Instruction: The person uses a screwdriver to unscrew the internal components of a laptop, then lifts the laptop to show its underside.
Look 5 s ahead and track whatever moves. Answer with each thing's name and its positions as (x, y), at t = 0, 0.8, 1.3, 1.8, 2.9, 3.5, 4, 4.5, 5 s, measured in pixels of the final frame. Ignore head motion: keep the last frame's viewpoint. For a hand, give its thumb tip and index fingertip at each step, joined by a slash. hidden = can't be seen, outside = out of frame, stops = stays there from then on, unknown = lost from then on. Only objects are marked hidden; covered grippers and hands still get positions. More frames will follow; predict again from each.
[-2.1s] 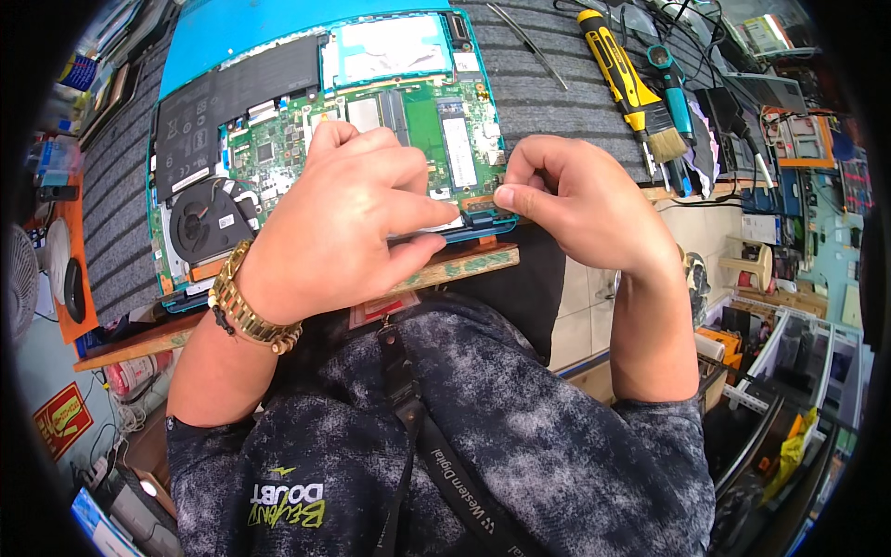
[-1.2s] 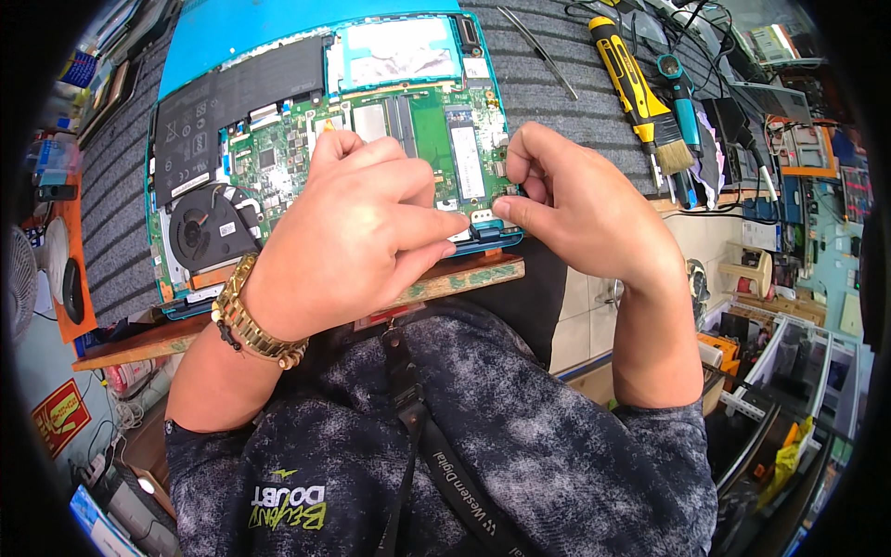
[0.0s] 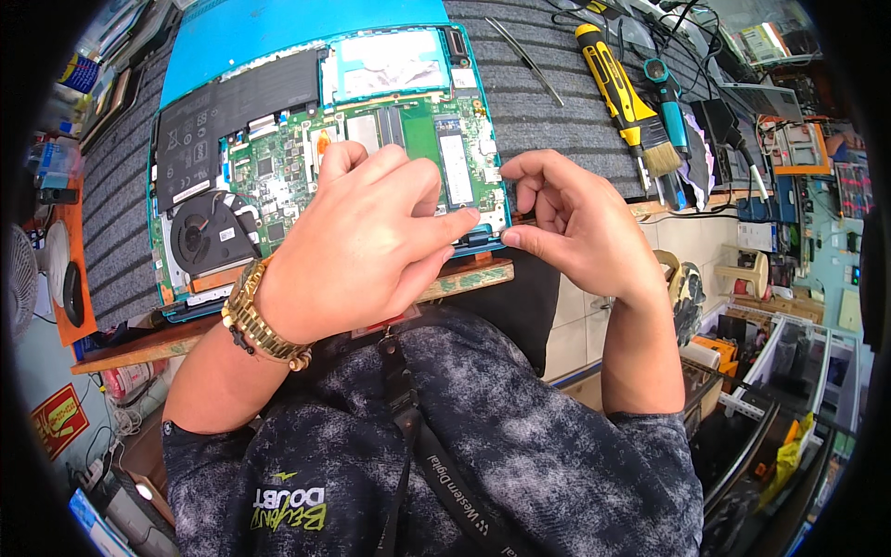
open teal laptop: (326, 160) (325, 156) (323, 154) (297, 171) (299, 207) (291, 210) (293, 210) (295, 208) (316, 197)
left hand: (437, 252)/(472, 224) (440, 251)/(474, 220) (330, 186)/(355, 123) (148, 290)/(148, 259) (249, 343)/(273, 346) (253, 344)/(277, 347) (251, 345)/(277, 349) (235, 341)/(273, 354) (244, 340)/(289, 355)
right hand: (515, 240)/(518, 182) (505, 213)/(515, 181) (509, 210)/(514, 178) (520, 197)/(512, 153) (275, 387)/(259, 375) (257, 373)/(260, 371) (259, 354)/(251, 338) (255, 335)/(241, 314) (440, 207)/(455, 165)

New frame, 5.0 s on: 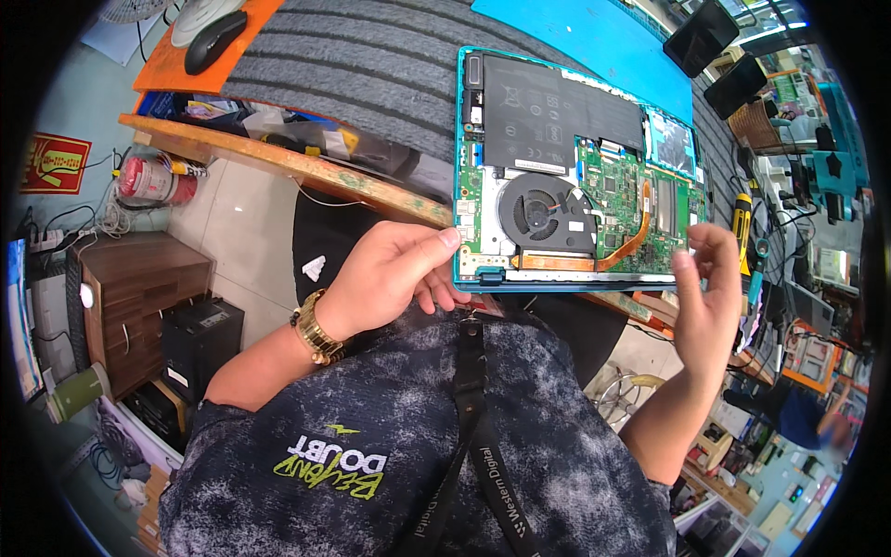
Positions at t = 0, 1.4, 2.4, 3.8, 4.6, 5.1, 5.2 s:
open teal laptop: (583, 178) (635, 128) (603, 84) stops
yellow and black electric screwdriver: (742, 227) (742, 227) (738, 225) (803, 116) (771, 43) outside outside
tiny screw: hidden hidden hidden hidden (582, 8) (528, 10) hidden
left hand: (449, 231)/(464, 273) (459, 66)/(415, 79) outside (563, 8)/(543, 25) outside/(567, 23) outside outside
right hand: (679, 252)/(694, 237) (640, 265)/(687, 249) (733, 237)/(746, 246) unknown

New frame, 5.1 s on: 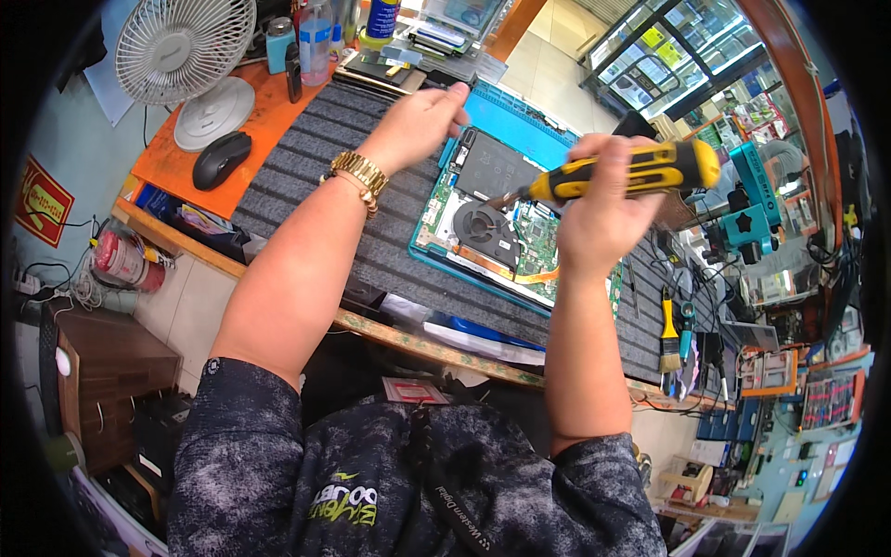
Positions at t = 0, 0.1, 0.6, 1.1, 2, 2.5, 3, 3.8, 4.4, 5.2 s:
yellow and black electric screwdriver: (622, 173) (584, 173) (530, 174) (523, 172) (521, 165) (520, 164) (525, 164) (625, 178) (632, 178) (594, 178)
tiny screw: hidden hidden hidden hidden hidden hidden hidden (481, 187) (491, 178) (474, 234)
left hand: (471, 93)/(465, 126) (456, 88)/(439, 112) (454, 92)/(430, 105) (446, 92)/(427, 105) (387, 114)/(380, 108) (388, 94)/(373, 99) (440, 110)/(432, 122) (499, 176)/(488, 188) (495, 171)/(483, 185) (463, 104)/(453, 136)
right hand: (619, 142)/(625, 146) (562, 148)/(579, 147) (480, 168)/(511, 162) (469, 169)/(503, 155) (468, 165)/(501, 143) (466, 165)/(498, 145) (466, 168)/(496, 147) (635, 146)/(621, 154) (646, 150)/(634, 155) (562, 157)/(587, 151)

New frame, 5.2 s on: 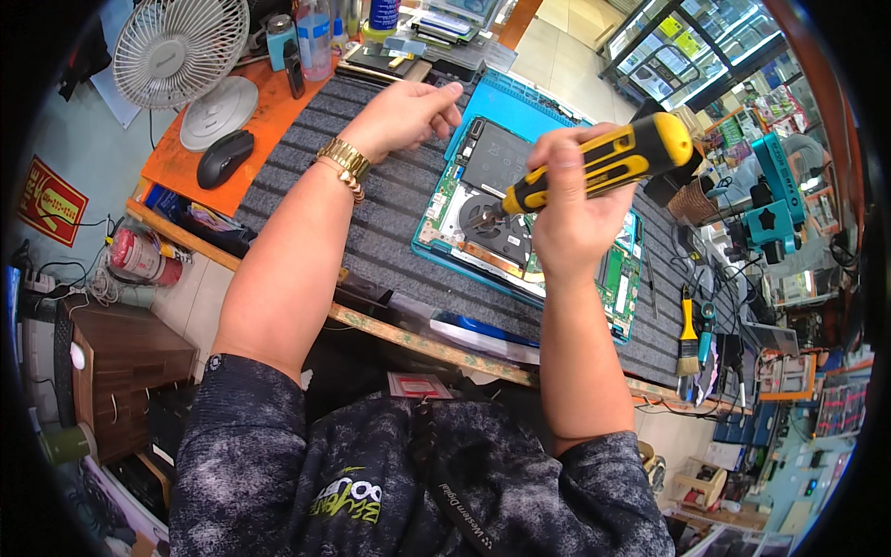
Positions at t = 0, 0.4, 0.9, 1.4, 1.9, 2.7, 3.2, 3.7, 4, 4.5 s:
yellow and black electric screwdriver: (596, 166) (548, 171) (533, 163) (534, 162) (531, 162) (639, 168) (652, 174) (651, 171) (630, 166) (523, 147)
tiny screw: hidden hidden hidden hidden hidden hidden (501, 175) (498, 175) (481, 188) hidden
left hand: (462, 91)/(454, 126) (450, 83)/(432, 114) (395, 83)/(385, 92) (386, 106)/(382, 100) (382, 99)/(376, 99) (457, 129)/(454, 130) (501, 172)/(507, 169) (499, 172)/(509, 172) (483, 131)/(490, 140) (431, 67)/(427, 81)
right hand: (562, 143)/(591, 135) (488, 166)/(525, 150) (468, 166)/(503, 151) (472, 163)/(505, 152) (469, 164)/(502, 147) (647, 136)/(639, 142) (668, 144)/(658, 149) (662, 142)/(652, 146) (620, 133)/(631, 138) (465, 143)/(500, 129)

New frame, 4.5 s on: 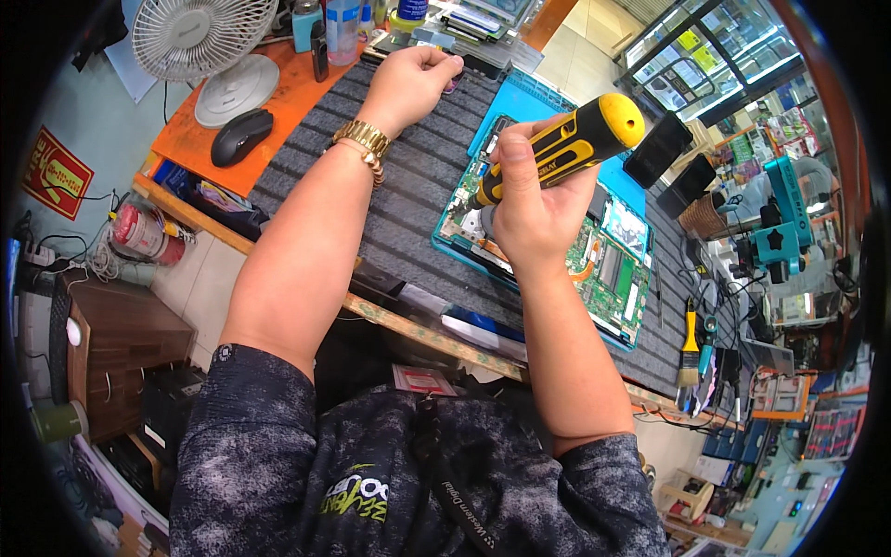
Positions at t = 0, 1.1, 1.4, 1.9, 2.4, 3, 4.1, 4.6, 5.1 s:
yellow and black electric screwdriver: (560, 150) (534, 134) (536, 133) (601, 153) (687, 182) (687, 181) (724, 338) (713, 323) (710, 332)
tiny screw: hidden hidden hidden hidden hidden (534, 168) (650, 334) hidden hidden
left hand: (464, 61)/(458, 75) (422, 97)/(416, 93) (423, 95)/(409, 92) (420, 78)/(405, 81) (524, 137)/(528, 148) (535, 156)/(536, 169) (463, 84)/(452, 83) (453, 77)/(442, 77) (401, 83)/(398, 83)
right hand: (504, 140)/(537, 130) (471, 134)/(507, 118) (466, 138)/(510, 112) (584, 124)/(592, 125) (711, 156)/(694, 155) (705, 152)/(688, 154) (714, 319)/(728, 318) (689, 305)/(708, 307) (695, 314)/(713, 309)

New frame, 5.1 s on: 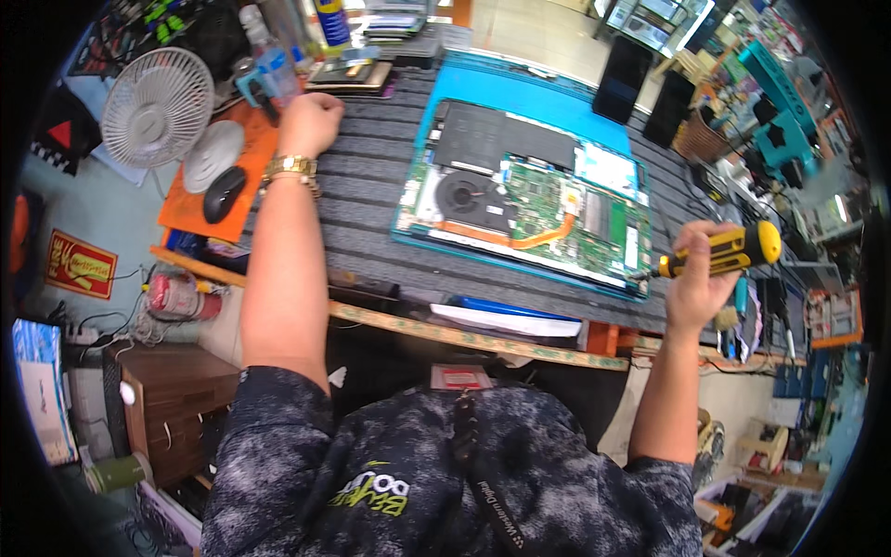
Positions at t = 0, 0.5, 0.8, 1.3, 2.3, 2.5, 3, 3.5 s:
yellow and black electric screwdriver: (718, 253) (717, 242) (717, 244) (780, 275) (774, 273) (775, 274) (742, 252) (724, 243)
tiny screw: hidden hidden hidden (657, 252) (653, 249) (650, 251) (650, 278) hidden
left hand: (340, 107)/(339, 108) (351, 109)/(342, 112) (382, 81)/(373, 85) (656, 253)/(645, 257) (652, 245)/(642, 262) (650, 242)/(643, 262) (634, 199)/(631, 202) (622, 174)/(620, 169)
right hand: (694, 237)/(715, 225) (689, 228)/(714, 218) (685, 229)/(705, 227) (793, 263)/(783, 248) (796, 269)/(781, 246) (795, 269)/(782, 245) (726, 232)/(736, 231) (694, 227)/(714, 225)

